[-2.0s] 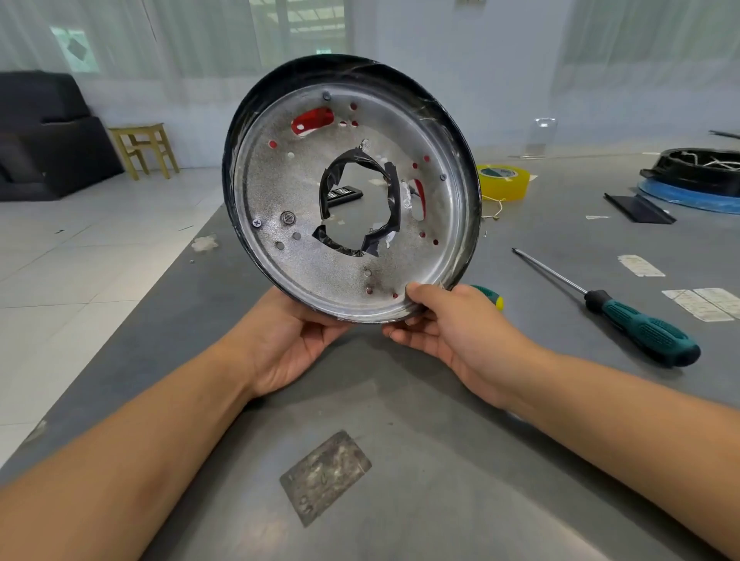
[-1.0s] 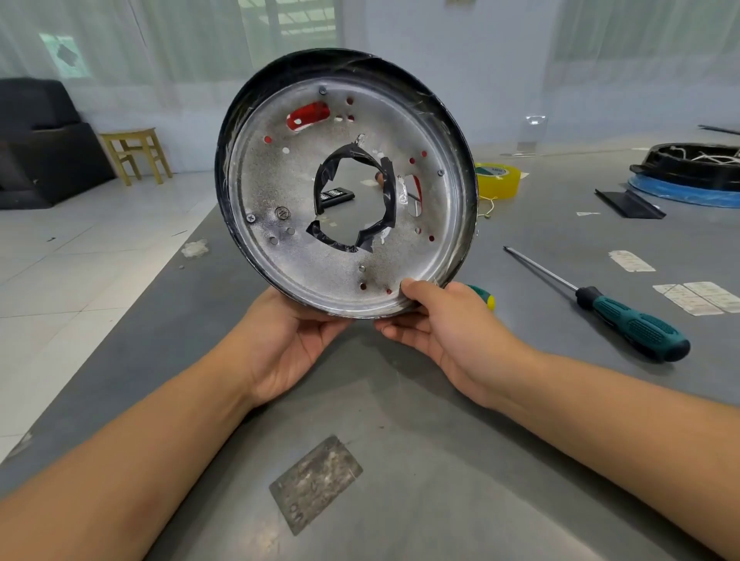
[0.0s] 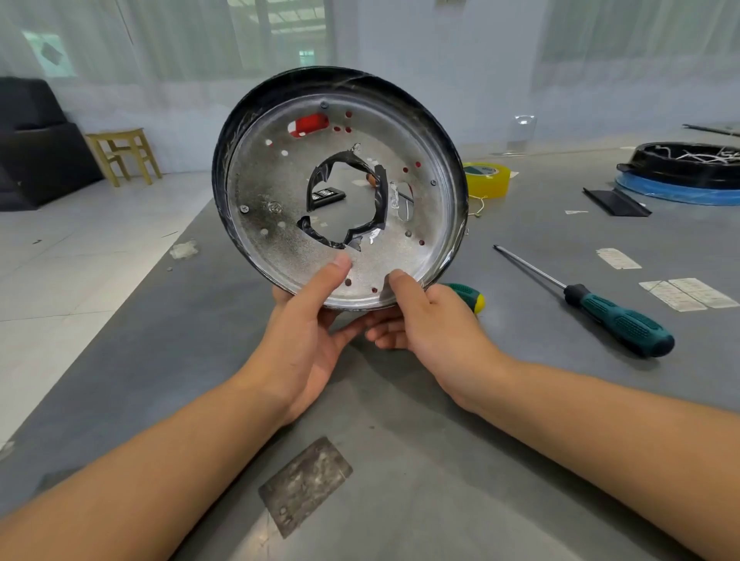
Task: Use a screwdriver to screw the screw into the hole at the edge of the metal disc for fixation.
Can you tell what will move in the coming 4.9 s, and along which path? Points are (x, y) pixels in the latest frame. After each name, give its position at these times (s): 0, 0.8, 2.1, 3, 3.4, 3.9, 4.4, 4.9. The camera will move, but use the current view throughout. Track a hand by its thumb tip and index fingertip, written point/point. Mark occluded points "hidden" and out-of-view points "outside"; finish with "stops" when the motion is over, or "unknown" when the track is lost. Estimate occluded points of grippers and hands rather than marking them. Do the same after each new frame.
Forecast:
metal disc with black rim and red plastic ring: (340, 190) (337, 192) (289, 181) (286, 181) (288, 182) (312, 189) (324, 193) (332, 195)
left hand: (348, 255)/(357, 263) (356, 292)/(361, 286) (308, 268)/(293, 255) (305, 269)/(288, 248) (307, 270)/(284, 251) (318, 273)/(287, 254) (322, 280)/(299, 259) (325, 285)/(299, 262)
right hand: (392, 274)/(364, 309) (386, 267)/(363, 320) (438, 231)/(436, 240) (470, 227)/(472, 228) (435, 210)/(434, 213) (341, 272)/(335, 269) (341, 285)/(336, 282) (339, 292)/(337, 286)

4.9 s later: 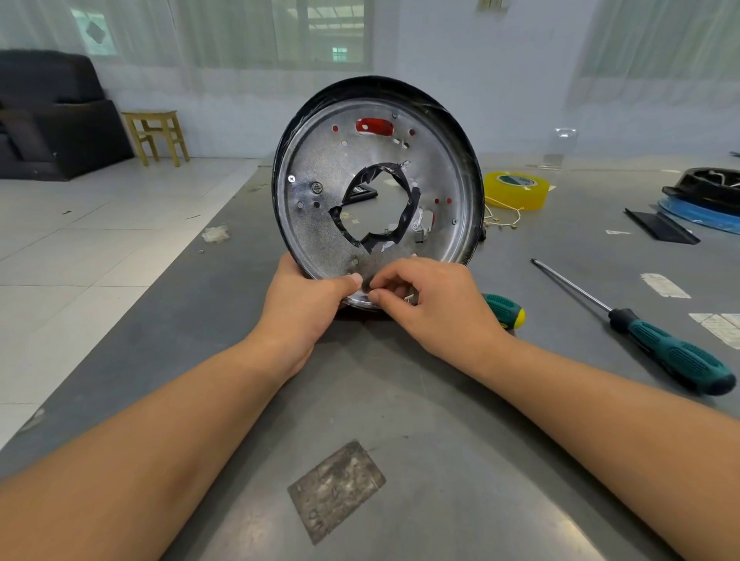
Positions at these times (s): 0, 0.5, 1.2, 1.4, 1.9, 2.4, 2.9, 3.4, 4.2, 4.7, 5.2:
metal disc with black rim and red plastic ring: (377, 192) (382, 196) (388, 195) (388, 195) (391, 194) (398, 197) (397, 200) (360, 193) (303, 181) (313, 182) (333, 186)
green and yellow screwdriver: (498, 309) (498, 309) (498, 309) (498, 309) (498, 309) (498, 309) (498, 309) (498, 309) (458, 303) (441, 310) (438, 309)
small metal screw: (367, 291) (368, 294) (369, 295) (369, 295) (371, 295) (373, 298) (372, 299) (328, 278) stops
left hand: (361, 283)/(334, 257) (362, 282)/(335, 255) (365, 283)/(333, 252) (365, 282)/(330, 251) (367, 280)/(331, 249) (364, 287)/(330, 253) (366, 286)/(329, 251) (347, 283)/(317, 255) (313, 267)/(276, 248) (315, 269)/(279, 246) (323, 270)/(284, 245)
right hand: (376, 292)/(374, 285) (376, 295)/(371, 291) (373, 294)/(377, 289) (373, 293)/(376, 290) (376, 292)/(377, 289) (376, 296)/(384, 288) (374, 298)/(379, 292) (423, 278)/(426, 267) (473, 317)/(466, 303) (465, 330)/(454, 308) (459, 330)/(451, 306)

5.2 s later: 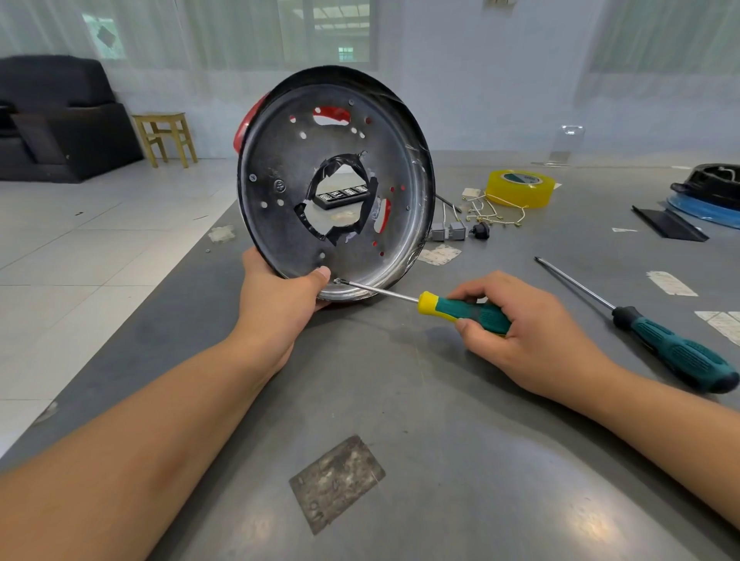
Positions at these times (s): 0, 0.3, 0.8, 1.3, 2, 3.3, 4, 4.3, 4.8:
green and yellow screwdriver: (437, 305) (437, 306) (431, 303) (422, 307) (420, 308) (414, 309) (415, 303) (414, 305) (412, 311)
left hand: (325, 268)/(288, 244) (331, 269)/(290, 243) (329, 271)/(292, 243) (328, 271)/(290, 244) (324, 268)/(286, 246) (314, 266)/(276, 246) (314, 268)/(275, 249) (314, 278)/(275, 249) (317, 278)/(277, 249)
right hand: (460, 327)/(452, 304) (458, 327)/(451, 303) (462, 316)/(447, 288) (453, 328)/(436, 297) (458, 312)/(459, 295) (446, 343)/(472, 309) (466, 299)/(476, 331) (447, 327)/(470, 311) (441, 346)/(457, 316)

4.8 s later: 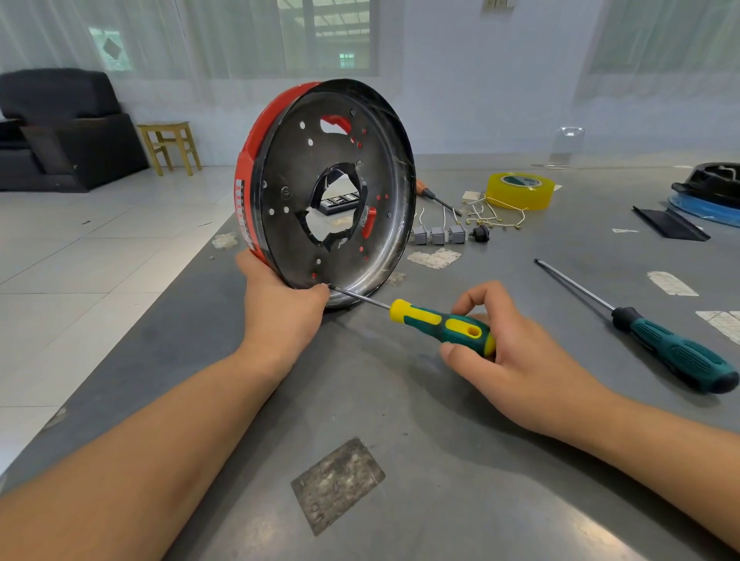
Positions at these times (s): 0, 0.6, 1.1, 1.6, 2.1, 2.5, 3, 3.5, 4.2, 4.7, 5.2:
metal disc with black rim and red plastic ring: (326, 193) (327, 193) (332, 194) (332, 194) (336, 195) (335, 194) (338, 194) (349, 195) (358, 197) (364, 198) (367, 198)
green and yellow screwdriver: (410, 315) (412, 309) (416, 308) (418, 301) (421, 298) (417, 301) (418, 306) (425, 316) (434, 321) (438, 326) (436, 329)
small metal screw: (332, 287) (330, 285) (332, 286) (332, 287) (335, 287) (335, 287) (339, 289) (340, 289) (346, 291) (349, 294) (352, 291)
left hand: (318, 283)/(278, 256) (315, 282)/(277, 254) (316, 284)/(279, 257) (315, 286)/(281, 259) (316, 286)/(281, 253) (317, 284)/(283, 256) (319, 284)/(284, 253) (320, 284)/(290, 259) (326, 286)/(298, 258) (333, 288)/(304, 259) (334, 287)/(304, 255)
right hand: (440, 349)/(456, 319) (442, 331)/(465, 303) (451, 315)/(468, 316) (475, 277)/(474, 331) (479, 292)/(488, 315) (458, 329)/(474, 299) (444, 332)/(473, 303) (456, 279)/(444, 335) (431, 314)/(442, 341) (427, 318)/(452, 347) (428, 321)/(441, 353)

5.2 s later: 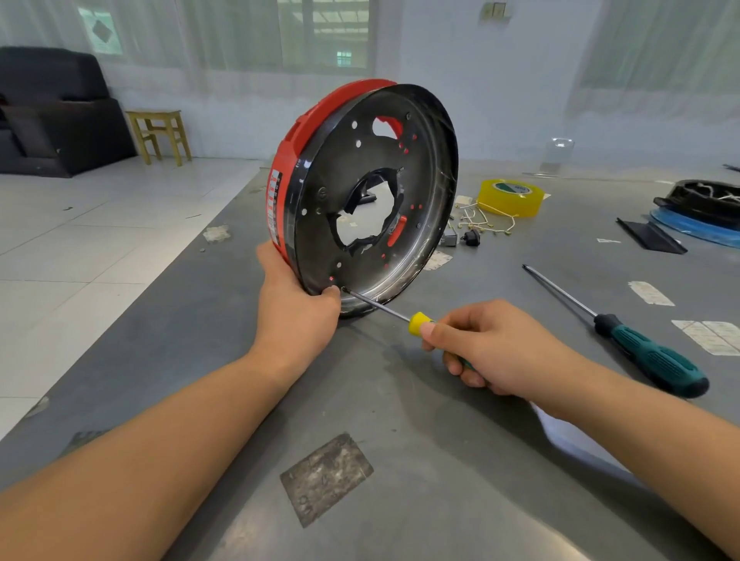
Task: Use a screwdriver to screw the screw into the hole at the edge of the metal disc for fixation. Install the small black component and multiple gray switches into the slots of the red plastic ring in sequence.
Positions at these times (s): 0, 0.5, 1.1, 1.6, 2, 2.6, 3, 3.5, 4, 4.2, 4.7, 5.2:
metal disc with black rim and red plastic ring: (363, 198) (355, 198) (360, 201) (366, 201) (415, 227) (437, 306) (432, 330) (427, 314) (416, 298) (391, 294) (370, 282) (368, 282)
green and yellow screwdriver: (427, 329) (472, 315) (545, 304) (564, 293) (588, 287) stops
left hand: (328, 285)/(298, 251) (328, 281)/(294, 252) (328, 280)/(297, 251) (353, 270)/(305, 239) (401, 298)/(340, 229) (439, 395)/(418, 309) (374, 276)/(379, 278) (388, 277)/(364, 316) (393, 312)/(378, 308) (403, 315)/(375, 313) (381, 302)/(353, 308) (381, 295)/(347, 309)
right hand: (419, 321)/(430, 352) (469, 313)/(489, 341) (535, 302)/(562, 308) (563, 298)/(586, 300) (583, 289)/(609, 292) (524, 274)/(500, 254) (521, 284)/(499, 239) (425, 344)/(423, 309) (482, 333)/(453, 307) (447, 322)/(436, 297) (498, 303)/(492, 287) (473, 252)/(473, 229)

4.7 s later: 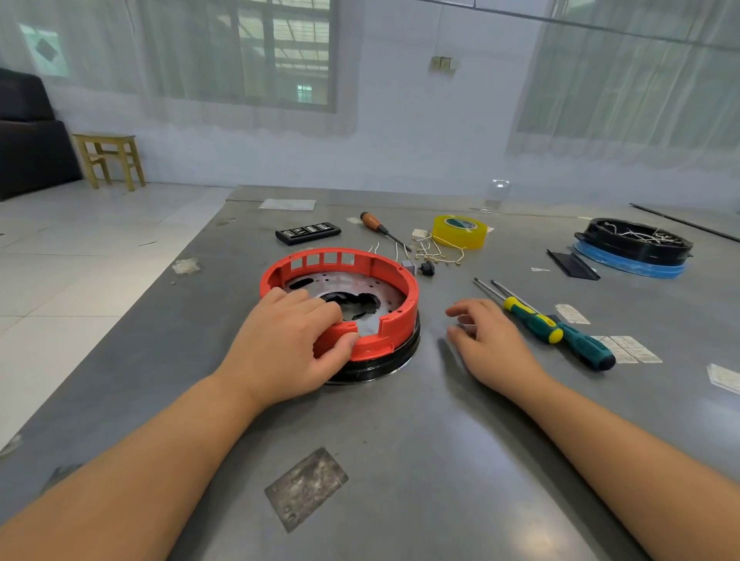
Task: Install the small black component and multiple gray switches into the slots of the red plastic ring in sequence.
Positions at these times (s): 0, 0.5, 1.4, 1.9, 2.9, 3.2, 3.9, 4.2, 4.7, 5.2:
small black socket component: (427, 268) (426, 269) (441, 321) (456, 297) (355, 299) (356, 304) (367, 310) (365, 314) (371, 318) (373, 317)
left hand: (350, 330)/(325, 336) (350, 323)/(319, 337) (349, 324)/(335, 333) (360, 330)/(359, 316) (355, 308)/(351, 281) (359, 315)/(347, 287) (364, 332)/(354, 293) (360, 331)/(356, 298) (372, 352)/(365, 307) (367, 367)/(363, 306)
right hand: (450, 327)/(445, 313) (428, 282)/(428, 261) (421, 327)/(434, 316) (427, 305)/(442, 283) (373, 297)/(362, 272) (371, 299)/(359, 288) (380, 303)/(372, 299) (376, 310)/(371, 302) (378, 336)/(374, 296) (383, 352)/(379, 299)

